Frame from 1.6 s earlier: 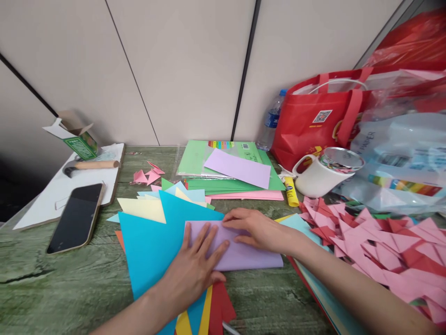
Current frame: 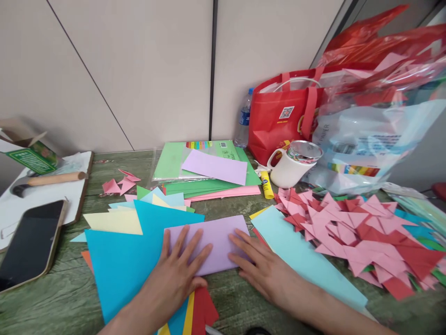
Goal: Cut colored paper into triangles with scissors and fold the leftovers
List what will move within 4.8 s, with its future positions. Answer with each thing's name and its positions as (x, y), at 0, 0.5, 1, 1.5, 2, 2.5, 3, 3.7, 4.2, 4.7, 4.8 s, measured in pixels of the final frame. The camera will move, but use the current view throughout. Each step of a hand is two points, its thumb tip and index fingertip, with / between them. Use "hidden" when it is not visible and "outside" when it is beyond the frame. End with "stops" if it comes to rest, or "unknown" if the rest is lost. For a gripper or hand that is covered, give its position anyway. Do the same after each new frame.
lavender paper sheet: (210, 246) (209, 245) (208, 246) (209, 245) (207, 247) (208, 247) (208, 248) (208, 253) stops
left hand: (201, 277)/(215, 248) (202, 277)/(213, 248) (201, 274)/(213, 248) (202, 260)/(207, 242) (199, 267)/(213, 245) outside/(221, 266) outside/(220, 274) outside/(194, 285) (155, 328)/(175, 290) (158, 318)/(173, 287) (155, 317)/(171, 288)
right hand: (245, 270)/(230, 257) (241, 279)/(228, 245) (240, 255)/(232, 243) (230, 243)/(227, 238) (218, 257)/(211, 234) (219, 265)/(213, 249) (222, 275)/(220, 275) (249, 262)/(244, 267) (261, 260)/(256, 265) (239, 284)/(221, 274) (236, 284)/(220, 275)

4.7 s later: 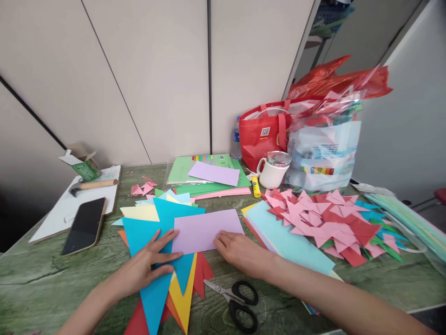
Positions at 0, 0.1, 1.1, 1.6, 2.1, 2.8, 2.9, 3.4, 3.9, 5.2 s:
lavender paper sheet: (208, 232) (207, 231) (203, 191) (218, 173) (214, 169) (204, 161) stops
bright blue paper sheet: (145, 237) (145, 237) (145, 237) (145, 237) (152, 253) (183, 233) (187, 231) (174, 209) (201, 191) (198, 185)
left hand: (172, 270)/(182, 253) (170, 268)/(181, 254) (190, 191)/(181, 175) (178, 210)/(177, 188) (151, 237)/(166, 224) (166, 198)/(166, 205) (160, 190)/(161, 195) (145, 179)/(145, 180) (138, 168)/(155, 159) (175, 193)/(182, 184)
right hand: (229, 252)/(217, 246) (228, 253)/(217, 247) (216, 198)/(212, 185) (234, 183)/(226, 173) (224, 179)/(211, 178) (196, 207)/(196, 206) (195, 207)/(197, 199) (199, 204)/(199, 204) (221, 180)/(221, 181) (238, 170)/(239, 170)

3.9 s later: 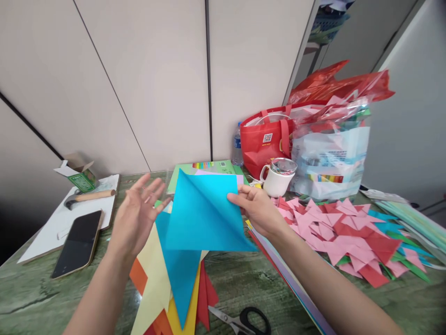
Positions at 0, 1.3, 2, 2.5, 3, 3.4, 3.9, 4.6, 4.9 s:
bright blue paper sheet: (206, 214) (202, 203) (204, 186) (199, 189) (196, 189) (206, 196) (202, 205) (202, 210) (201, 210)
left hand: (135, 184)/(154, 172) (176, 209)/(183, 198) (173, 203)/(182, 190) (171, 205)/(175, 194) (169, 197)/(170, 196) (181, 205)/(178, 197) (173, 199)/(159, 178) (175, 202)/(165, 191) (175, 202)/(164, 191)
right hand: (226, 194)/(226, 194) (243, 182)/(245, 181) (236, 190)/(237, 196) (230, 196)/(230, 198) (227, 195)/(227, 191) (234, 188)/(244, 166) (228, 196)/(235, 176) (227, 197)/(232, 180) (228, 198)/(232, 180)

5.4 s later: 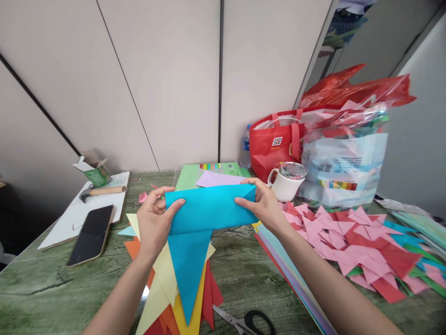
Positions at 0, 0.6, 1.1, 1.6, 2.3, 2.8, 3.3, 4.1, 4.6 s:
bright blue paper sheet: (211, 208) (211, 209) (212, 209) (213, 208) (213, 209) (214, 211) (214, 256) (215, 257) (215, 260)
left hand: (184, 200)/(174, 190) (183, 200)/(174, 191) (183, 199)/(173, 191) (184, 199)/(173, 191) (184, 199)/(172, 191) (187, 200)/(178, 189) (192, 241)/(192, 241) (192, 248)/(199, 248) (213, 266)/(210, 252)
right hand: (236, 198)/(242, 185) (236, 199)/(242, 185) (243, 189)/(246, 184) (246, 185)/(246, 186) (245, 186)/(244, 187) (244, 187)/(244, 189) (241, 234)/(239, 236) (238, 238)/(232, 240) (220, 259)/(214, 257)

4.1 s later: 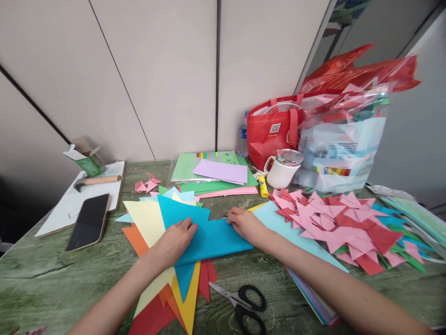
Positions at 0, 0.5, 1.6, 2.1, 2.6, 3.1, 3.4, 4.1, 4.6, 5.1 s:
bright blue paper sheet: (210, 241) (211, 243) (211, 243) (210, 243) (208, 244) (207, 244) (199, 219) (221, 166) stops
bright blue paper sheet: (183, 211) (183, 211) (183, 211) (183, 211) (183, 211) (183, 211) (183, 211) (183, 211) (186, 236) (207, 220)
left hand: (188, 233)/(195, 233) (209, 248)/(206, 236) (217, 263)/(209, 234) (202, 268)/(203, 228) (182, 273)/(192, 231) (184, 268)/(191, 228) (164, 216)/(168, 210) (182, 214)/(189, 203) (185, 217)/(188, 202) (183, 211)/(182, 192)
right hand: (233, 222)/(227, 225) (215, 242)/(209, 240) (238, 259)/(242, 263) (240, 257)/(244, 260) (245, 256)/(248, 258) (244, 265)/(233, 262) (241, 218)/(230, 220) (234, 184)/(225, 185) (210, 216)/(205, 209) (209, 192)/(216, 196)

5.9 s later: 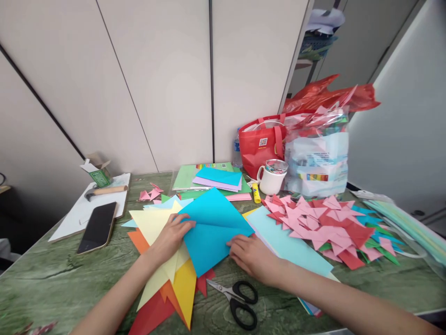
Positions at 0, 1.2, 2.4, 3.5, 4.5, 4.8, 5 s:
left hand: (183, 228)/(197, 228) (184, 231)/(194, 220) (215, 252)/(225, 234) (214, 248)/(219, 232) stops
right hand: (233, 255)/(230, 257) (246, 235)/(231, 235) (239, 225)/(233, 218) (236, 223)/(231, 220) (237, 222)/(236, 217) stops

